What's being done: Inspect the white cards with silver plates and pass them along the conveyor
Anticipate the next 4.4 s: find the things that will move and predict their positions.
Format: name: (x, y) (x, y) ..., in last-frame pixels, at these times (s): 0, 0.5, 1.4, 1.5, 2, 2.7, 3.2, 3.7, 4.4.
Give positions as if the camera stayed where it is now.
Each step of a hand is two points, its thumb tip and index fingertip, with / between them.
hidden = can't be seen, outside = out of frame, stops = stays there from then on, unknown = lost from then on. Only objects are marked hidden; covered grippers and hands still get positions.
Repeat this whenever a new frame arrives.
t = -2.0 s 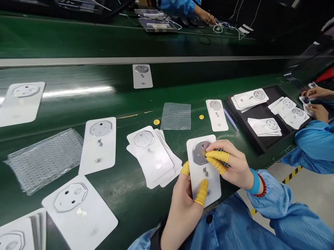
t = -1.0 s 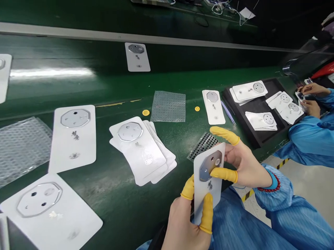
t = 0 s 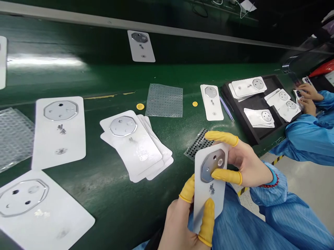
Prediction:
white card with silver plate: (210, 186) (213, 191) (205, 195) (204, 194) (199, 196) (193, 169) (192, 154) (192, 154) (182, 159)
clear sheet of black dot stickers: (199, 144) (199, 144) (199, 144) (199, 144) (199, 144) (212, 152) (201, 143) (200, 144) (204, 142)
left hand: (213, 198)/(205, 169) (219, 199)/(205, 172) (209, 183)/(205, 171) (208, 182)/(205, 171) (203, 179)/(195, 166) (190, 156)/(192, 159) (197, 156)/(194, 151) unknown
right hand: (214, 178)/(206, 138) (213, 175)/(200, 144) (208, 176)/(198, 143) (208, 175)/(200, 143) (205, 170)/(197, 140) (224, 153)/(215, 150) (197, 152)/(198, 150) (198, 154)/(197, 154) (211, 140)/(208, 141)

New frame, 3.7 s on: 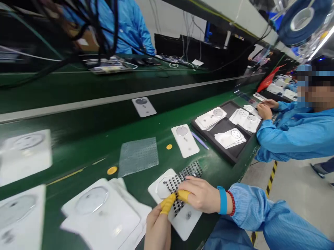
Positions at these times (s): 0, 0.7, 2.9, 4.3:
white card with silver plate: (175, 203) (164, 213) hidden (231, 139)
clear sheet of black dot stickers: (183, 185) (184, 183) (205, 196) (194, 212)
right hand: (182, 198)/(182, 198) (190, 178)/(188, 180) unknown

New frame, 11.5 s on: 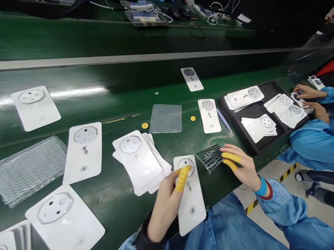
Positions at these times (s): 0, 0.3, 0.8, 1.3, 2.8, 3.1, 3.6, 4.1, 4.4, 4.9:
clear sheet of black dot stickers: (211, 157) (205, 165) (202, 165) (202, 163) (197, 150) stops
white card with silver plate: (189, 193) (205, 180) (205, 180) (192, 177) (197, 191) (201, 205) (200, 199) (203, 205) (202, 204) (197, 196)
left hand: (186, 174)/(189, 174) (204, 167)/(206, 173) (193, 166)/(193, 168) (191, 164)/(192, 165) (198, 189)/(199, 191) (204, 191)/(206, 182) (201, 193)/(200, 190) (202, 193)/(204, 199) (203, 193)/(204, 200) (200, 183)/(200, 181)
right hand: (225, 162)/(220, 157) (221, 174)/(214, 166) (204, 163)/(197, 164) (206, 159)/(201, 161) (195, 174)/(197, 156) (197, 176)/(196, 155) (197, 176)/(194, 158) (197, 176)/(195, 156) (197, 176)/(195, 156) (200, 172)/(192, 160)

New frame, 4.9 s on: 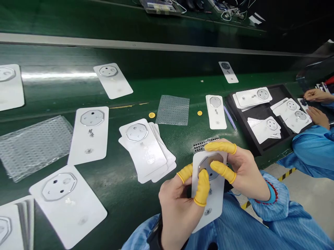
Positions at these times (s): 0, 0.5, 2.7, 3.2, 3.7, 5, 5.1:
clear sheet of black dot stickers: (204, 145) (204, 145) (204, 145) (208, 158) (206, 162) (209, 167) (208, 165)
white card with silver plate: (209, 187) (213, 187) (235, 56) hidden hidden hidden hidden
white card with silver plate: (143, 147) (143, 147) (143, 147) (157, 143) (194, 164) (188, 172) (189, 175)
left hand: (208, 176)/(209, 174) (215, 174)/(218, 170) (170, 145)/(171, 137) (172, 148)/(165, 132) (204, 163)/(205, 163) (192, 167)/(186, 150) (193, 170)/(190, 159)
right hand: (211, 165)/(204, 152) (215, 163)/(207, 147) (233, 46)/(230, 53) (210, 169)/(208, 159) (214, 183)/(209, 173) (206, 156)/(201, 156) (198, 162)/(189, 163)

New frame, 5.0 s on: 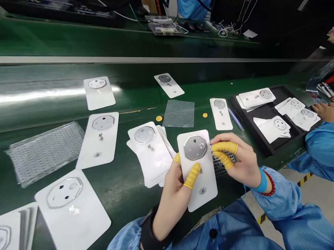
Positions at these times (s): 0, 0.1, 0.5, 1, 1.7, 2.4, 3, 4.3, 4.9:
clear sheet of black dot stickers: (221, 162) (220, 159) (217, 147) (217, 147) (217, 147) (217, 147) (217, 147) (218, 156) (215, 157)
white card with silver plate: (198, 170) (201, 171) (200, 174) (206, 175) (204, 182) (202, 179) (196, 189) (179, 165) (209, 172)
left hand: (202, 163)/(194, 149) (204, 167)/(199, 157) (206, 181)/(203, 169) (207, 187)/(209, 176) (206, 185)/(206, 173) (205, 186)/(207, 183) (202, 173)/(201, 172) (176, 158)/(169, 143) (213, 165)/(211, 169)
right hand: (217, 151)/(212, 150) (209, 158)/(200, 157) (209, 160)/(201, 154) (209, 173)/(203, 137) (205, 171)/(199, 142) (203, 170)/(198, 146) (208, 166)/(194, 141) (220, 164)/(214, 154) (213, 166)/(209, 164)

